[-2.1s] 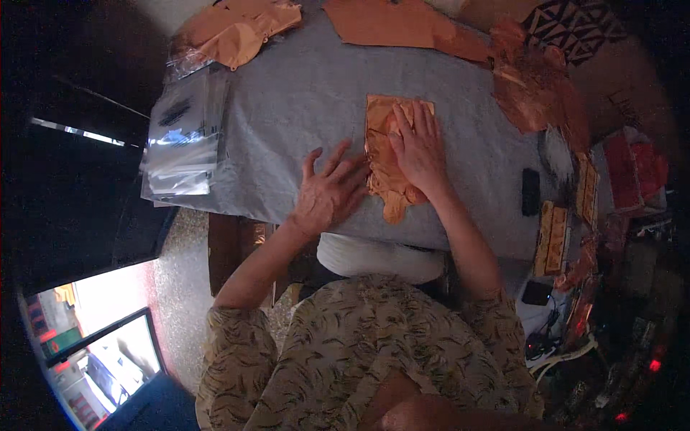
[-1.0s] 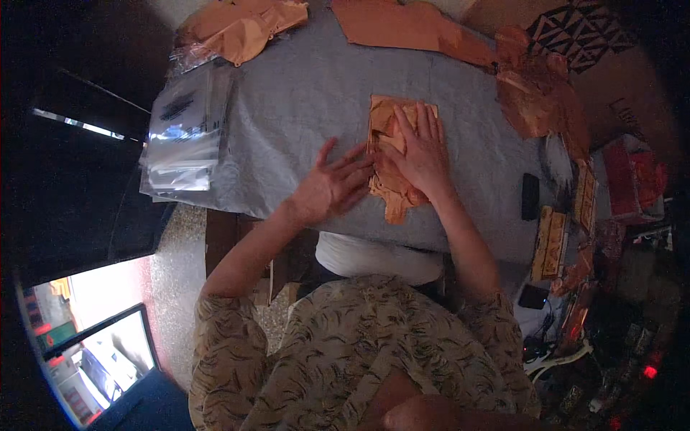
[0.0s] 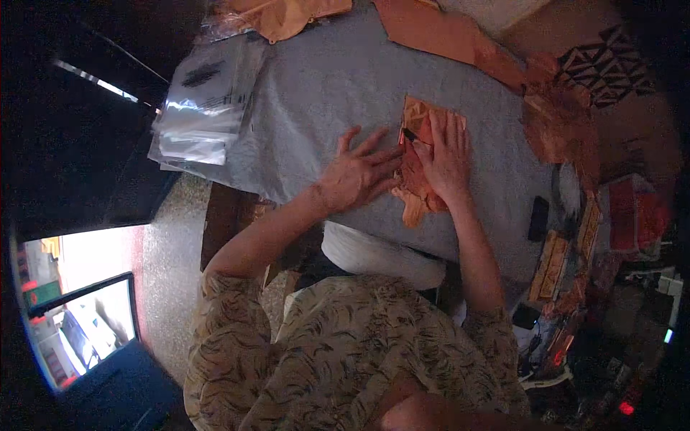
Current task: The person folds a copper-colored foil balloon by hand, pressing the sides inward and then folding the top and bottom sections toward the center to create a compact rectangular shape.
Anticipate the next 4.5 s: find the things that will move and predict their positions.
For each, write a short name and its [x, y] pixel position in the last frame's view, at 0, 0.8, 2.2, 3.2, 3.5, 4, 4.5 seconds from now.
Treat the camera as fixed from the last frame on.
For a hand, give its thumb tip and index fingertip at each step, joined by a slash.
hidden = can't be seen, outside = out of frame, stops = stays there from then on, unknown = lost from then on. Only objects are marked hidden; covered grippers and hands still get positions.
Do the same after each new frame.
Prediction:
left hand: [392, 183]/[400, 161] [390, 190]/[396, 176] [391, 139]/[401, 120] [416, 136]/[417, 120] [406, 142]/[406, 124] [394, 163]/[391, 150] [391, 162]/[397, 148]
right hand: [417, 141]/[434, 110] [409, 148]/[430, 112] [415, 145]/[422, 120] [404, 165]/[421, 118] [422, 154]/[423, 120] [422, 151]/[423, 120] [422, 148]/[423, 120]

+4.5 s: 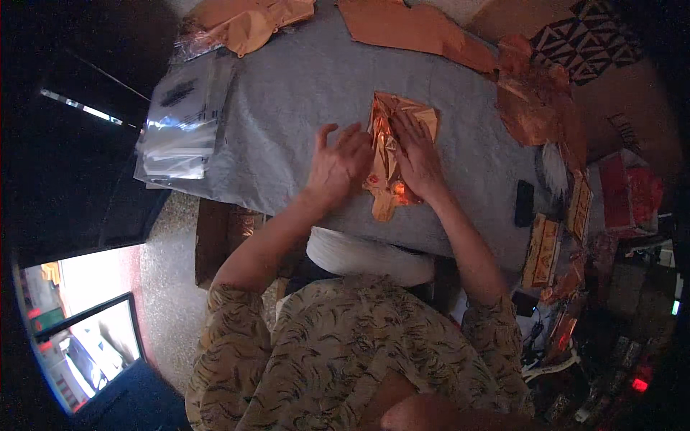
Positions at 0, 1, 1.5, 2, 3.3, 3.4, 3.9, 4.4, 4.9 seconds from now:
left hand: [365, 161]/[369, 146] [373, 144]/[384, 111] [380, 151]/[383, 118] [369, 155]/[376, 134] [372, 168]/[380, 152] [371, 171]/[377, 156] [377, 130]/[396, 116] [382, 120]/[398, 107] [387, 139]/[399, 110]
right hand: [396, 144]/[394, 115] [398, 144]/[396, 115] [397, 142]/[396, 113] [395, 143]/[395, 116] [392, 143]/[385, 123] [391, 144]/[385, 124] [390, 149]/[387, 126] [383, 154]/[382, 126] [378, 155]/[396, 116]

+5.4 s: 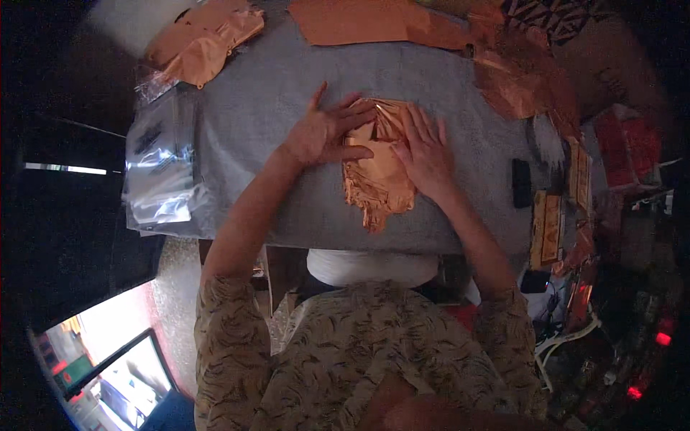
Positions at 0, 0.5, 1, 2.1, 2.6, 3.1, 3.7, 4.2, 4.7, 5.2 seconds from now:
left hand: [365, 157]/[374, 111] [368, 156]/[373, 113] [342, 161]/[348, 117] [348, 129]/[333, 140] [355, 128]/[340, 138] [356, 127]/[344, 135] [356, 129]/[355, 114] [359, 130]/[359, 104] [360, 134]/[361, 105] [356, 133]/[353, 107]
right hand: [396, 144]/[407, 110] [427, 162]/[412, 148] [417, 165]/[408, 156] [418, 164]/[409, 152] [415, 154]/[416, 131] [366, 129]/[382, 96] [366, 131]/[370, 98] [362, 134]/[362, 103] [362, 137]/[360, 111] [362, 137]/[357, 111]

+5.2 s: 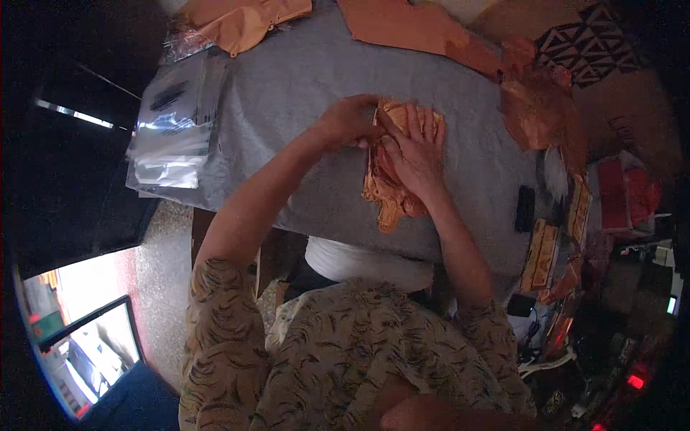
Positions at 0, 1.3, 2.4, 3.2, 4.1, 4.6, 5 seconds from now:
left hand: [382, 132]/[382, 108] [366, 134]/[366, 122] [358, 176]/[372, 157] [355, 166]/[375, 152] [355, 170]/[374, 163] [343, 167]/[368, 159] [354, 173]/[374, 165]
right hand: [386, 138]/[385, 112] [383, 140]/[381, 114] [381, 140]/[378, 113] [377, 140]/[376, 114] [433, 176]/[424, 165] [428, 182]/[423, 170] [433, 179]/[427, 170]

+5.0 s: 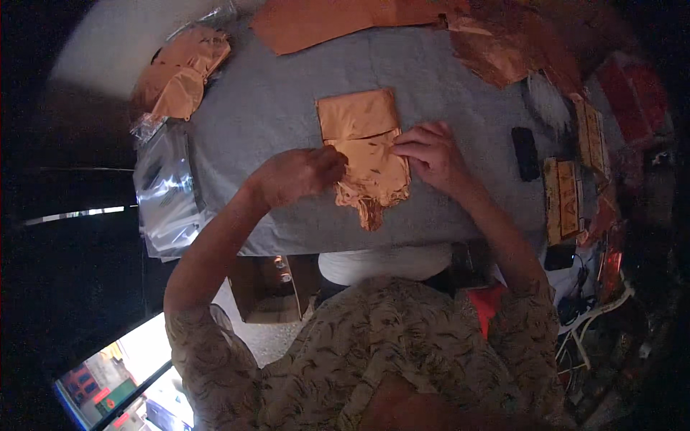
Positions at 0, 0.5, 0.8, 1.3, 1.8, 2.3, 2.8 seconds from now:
copper foil balloon: [363, 151] [363, 145] [360, 140] [367, 151] [364, 141] [359, 126] [357, 124]
left hand: [325, 181]/[342, 166] [329, 178]/[338, 162] [329, 177]/[331, 162] [330, 181]/[334, 152] [328, 177]/[334, 158] [335, 161]/[326, 148] [332, 150]/[314, 143]
right hand: [409, 156]/[397, 151] [419, 152]/[398, 146] [413, 154]/[397, 141] [408, 153]/[401, 141] [418, 151]/[408, 139] [401, 142]/[409, 138] [400, 136]/[412, 136]

